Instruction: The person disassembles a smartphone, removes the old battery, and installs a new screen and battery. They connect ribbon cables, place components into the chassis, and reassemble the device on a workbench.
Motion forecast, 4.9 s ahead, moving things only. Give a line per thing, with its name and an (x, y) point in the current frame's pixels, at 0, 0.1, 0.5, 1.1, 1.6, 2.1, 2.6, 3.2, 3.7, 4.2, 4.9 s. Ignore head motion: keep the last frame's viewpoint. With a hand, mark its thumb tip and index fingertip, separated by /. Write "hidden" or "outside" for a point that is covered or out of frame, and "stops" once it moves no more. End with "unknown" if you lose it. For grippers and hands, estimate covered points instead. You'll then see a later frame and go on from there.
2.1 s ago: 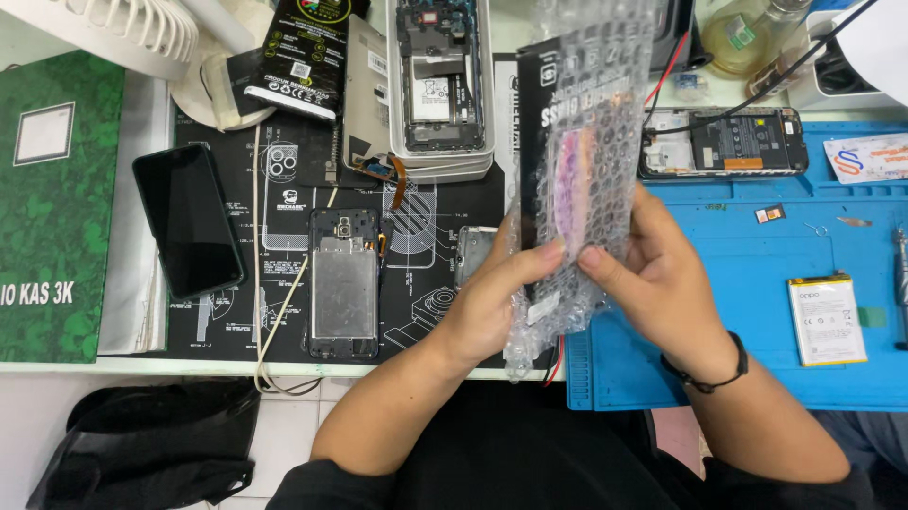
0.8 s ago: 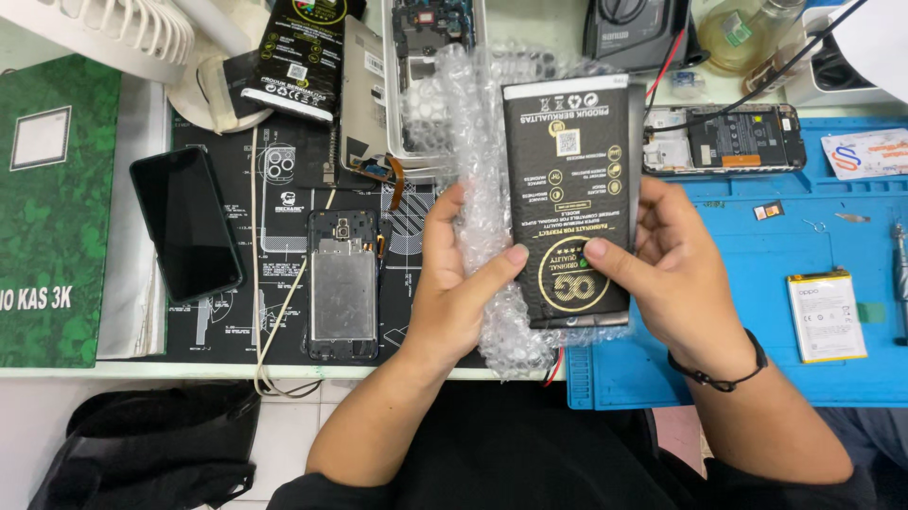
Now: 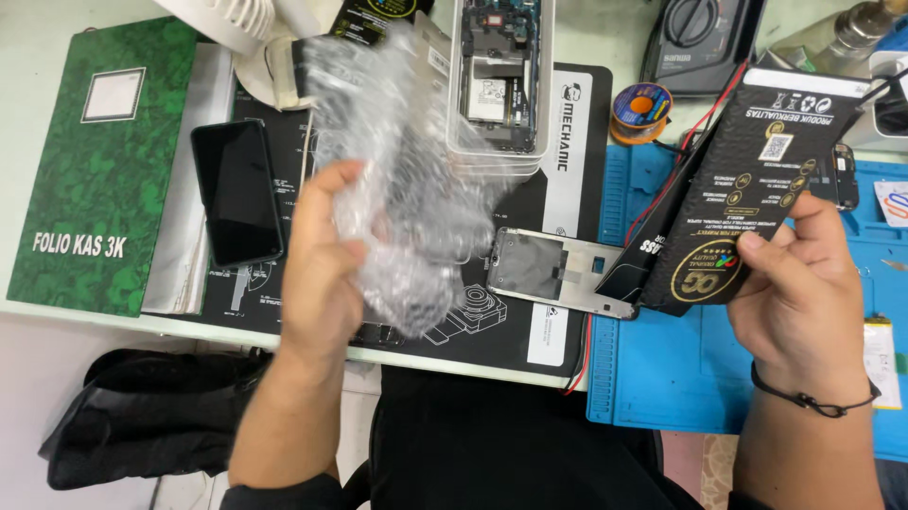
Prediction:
clear bubble wrap: (397, 177) (369, 131) outside outside stops
black pouch with gold OG logo: (752, 191) (747, 190) (746, 189) (718, 187) (650, 187) (717, 107) (599, 87) (599, 45) stops
tempered glass screen protector package: (655, 241) (647, 243) (642, 244) (619, 238) (576, 226) (524, 136) (501, 103) (513, 125) (689, 143) (708, 150) (673, 216)
left hand: (367, 242)/(372, 168) (345, 186)/(345, 99) outside outside (591, 256)/(603, 220) (519, 203)/(519, 174) (509, 180)/(501, 144) (517, 190)/(500, 153) (638, 274)/(576, 132) (652, 235)/(648, 56) (622, 231)/(612, 159)
right hand: (749, 238)/(767, 209) (745, 235)/(764, 209) (740, 236)/(757, 187) (724, 234)/(741, 191) (690, 224)/(699, 192) (745, 135)/(765, 106) (614, 126)/(628, 91) (606, 251)/(616, 236) (762, 199)/(809, 158) outside/(825, 149) (778, 177)/(747, 162)

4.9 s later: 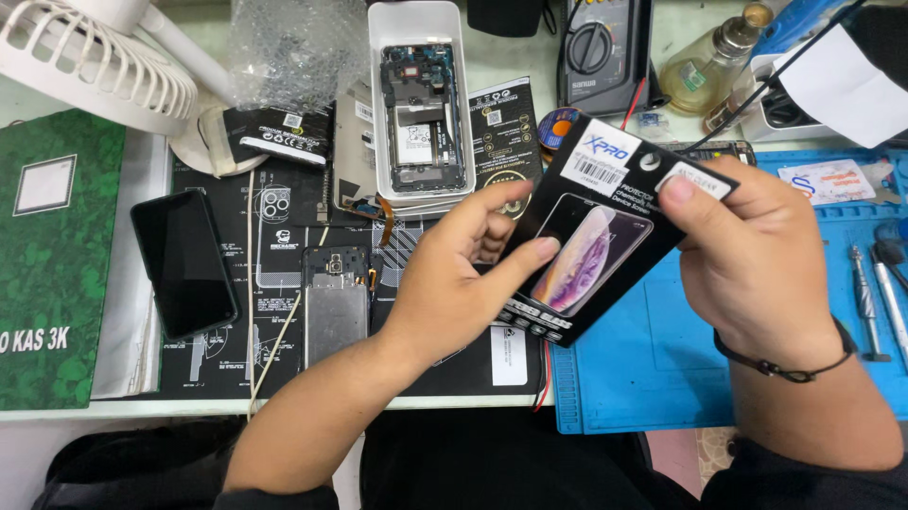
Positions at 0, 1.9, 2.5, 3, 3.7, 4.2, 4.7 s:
black pouch with gold OG logo: (504, 142) (504, 142) (519, 149) (619, 242) (617, 315) (570, 332) (549, 350)
tempered glass screen protector package: (596, 234) hidden (692, 72) stops
left hand: (548, 253)/(534, 189) (459, 298)/(447, 272) (454, 271)/(435, 246) (589, 299)/(628, 158) (614, 390)/(639, 231) (559, 401)/(569, 325) (546, 382)/(533, 356)
right hand: (667, 192)/(643, 181) (603, 84)/(618, 73) (565, 176)/(560, 152) (683, 210)/(667, 177) (671, 334)/(674, 300) (609, 335)/(613, 315) (615, 403)/(588, 371)

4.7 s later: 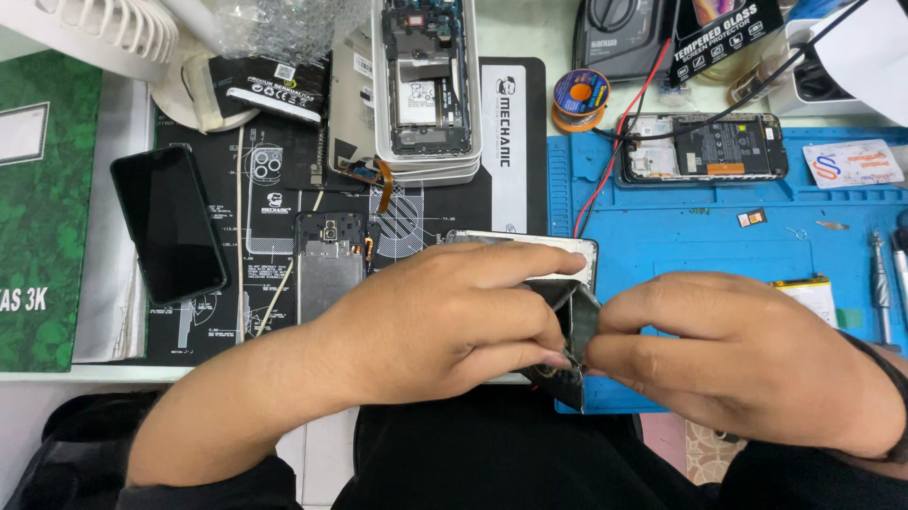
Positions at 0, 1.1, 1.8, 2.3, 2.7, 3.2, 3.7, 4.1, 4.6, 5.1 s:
black pouch with gold OG logo: (560, 337) (577, 301) (573, 284) (591, 263) (583, 275) (622, 266) (600, 294) (611, 236) (610, 225) (504, 51)
teal-backed phone screen with flex cable: hidden hidden hidden hidden hidden hidden hidden hidden (816, 233) (879, 231)
left hand: (553, 369)/(539, 341) (576, 315)/(570, 295) (574, 226)/(552, 232) (542, 238)/(559, 240) (588, 263)/(568, 243) (616, 308)/(553, 204) (586, 347)/(598, 209) (575, 291)/(622, 160) (584, 299)/(626, 142) (650, 169)/outside
right hand: (622, 392)/(596, 358) (614, 347)/(639, 310) (646, 292)/(678, 278) (616, 238)/(640, 231) (634, 241)/(676, 237) (666, 286)/(690, 274) (666, 359)/(663, 299) (678, 262)/(683, 251) outside/(903, 254) outside

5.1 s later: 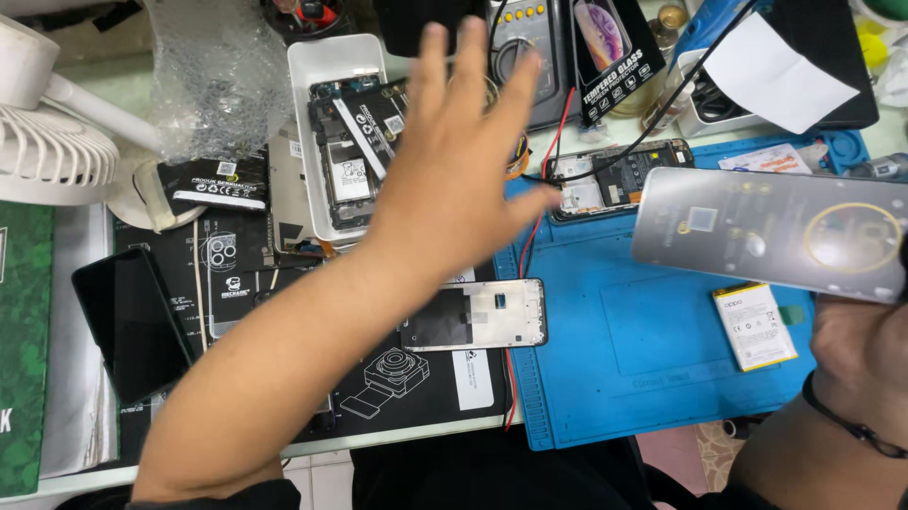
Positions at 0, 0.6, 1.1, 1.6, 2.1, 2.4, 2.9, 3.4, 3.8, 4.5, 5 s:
teal-backed phone screen with flex cable: (773, 234) (499, 233) (453, 232) (464, 235) (459, 233) (457, 235) (462, 242) (511, 259) (546, 232) (558, 229) (543, 230)
silver-backed phone screen with flex cable: (291, 184) (291, 184) (291, 184) (291, 184) (291, 184) (291, 184) (291, 184) (291, 184) (291, 184) (225, 218) (155, 262)
left hand: (551, 214)/(547, 59) (492, 300)/(502, 252) (448, 293)/(445, 239) (452, 296)/(454, 243) (447, 290)/(446, 235) (446, 287)/(441, 229) (448, 287)/(437, 225) (482, 314)/(477, 249) (248, 216)/(238, 206) (215, 262)/(208, 246) (165, 343)/(148, 320)
right hand: (887, 244)/(864, 247) (582, 245)/(559, 230) (500, 323)/(500, 263) (505, 320)/(503, 279) (501, 323)/(497, 278) (503, 324)/(499, 282) (527, 302)/(501, 292) (527, 299)/(510, 266) (554, 276)/(541, 250) (566, 271)/(549, 244) (561, 263)/(547, 248)

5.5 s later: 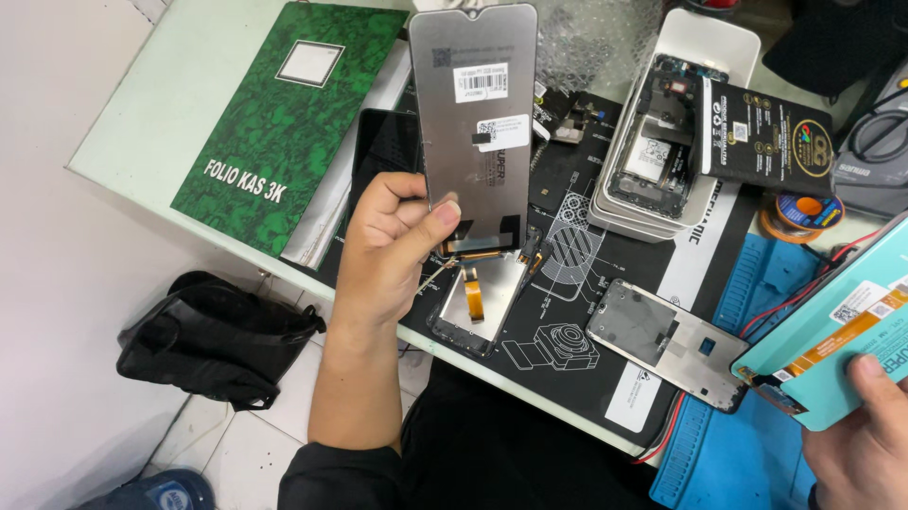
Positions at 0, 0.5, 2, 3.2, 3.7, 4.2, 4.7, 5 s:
teal-backed phone screen with flex cable: (844, 326) (819, 325) (844, 303) (818, 290) (818, 305) (844, 315) (868, 303) (799, 315)
silver-backed phone screen with flex cable: (478, 130) (446, 142) (470, 170) (488, 178) (520, 173) (549, 142) (601, 158) (601, 158)
left hand: (445, 212)/(433, 190) (426, 229)/(408, 209) (441, 215)/(426, 217) (464, 213)/(453, 209) (484, 208)/(468, 198) (525, 152)/(510, 135) (711, 320)/(698, 247) (738, 340)/(736, 291)
right hand: (861, 368)/(839, 327) (843, 341)/(817, 316) (821, 351)/(843, 344) (808, 339)/(847, 302) (804, 349)/(833, 329) (868, 344)/(840, 301) outside/(845, 293) (896, 368)/(772, 301)

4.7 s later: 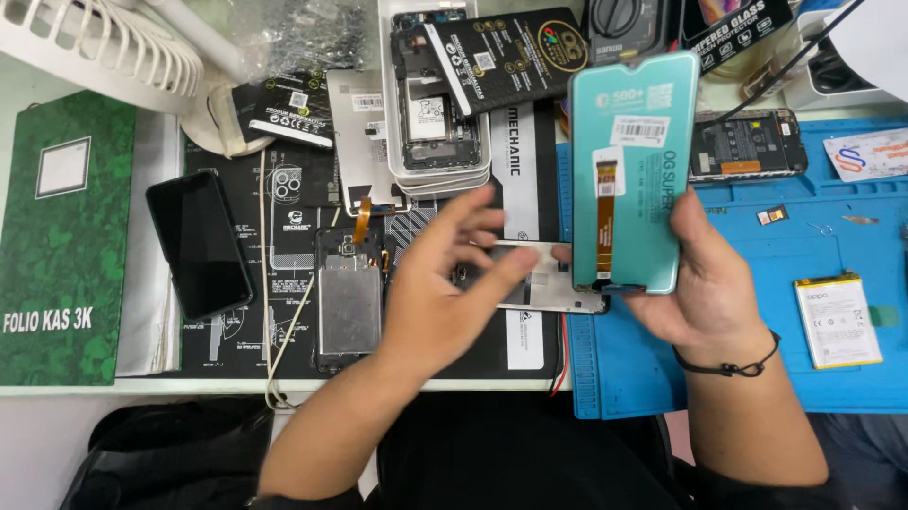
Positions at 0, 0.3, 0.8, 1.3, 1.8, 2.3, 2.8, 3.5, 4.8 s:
teal-backed phone screen with flex cable: (631, 173) (591, 209) (701, 236) (676, 269) (736, 249) (624, 356) (569, 354) (555, 373) (553, 369)
silver phone midframe: (536, 278) (536, 278) (529, 280) (531, 280) (530, 271) (522, 263) stops
left hand: (516, 254)/(480, 193) (556, 255)/(543, 210) (488, 322)/(488, 224) (477, 323)/(484, 223) (473, 318)/(471, 235) (543, 272)/(552, 249) (534, 243)/(546, 252) (544, 278)/(557, 278) (548, 283)/(567, 300)
right hand: (691, 195)/(617, 171) (665, 222)/(572, 205) (713, 272)/(641, 216) (698, 295)/(632, 248) (710, 305)/(679, 221) (533, 346)/(635, 275) (574, 346)/(571, 318) (577, 295)/(581, 277) (567, 293)/(578, 279)

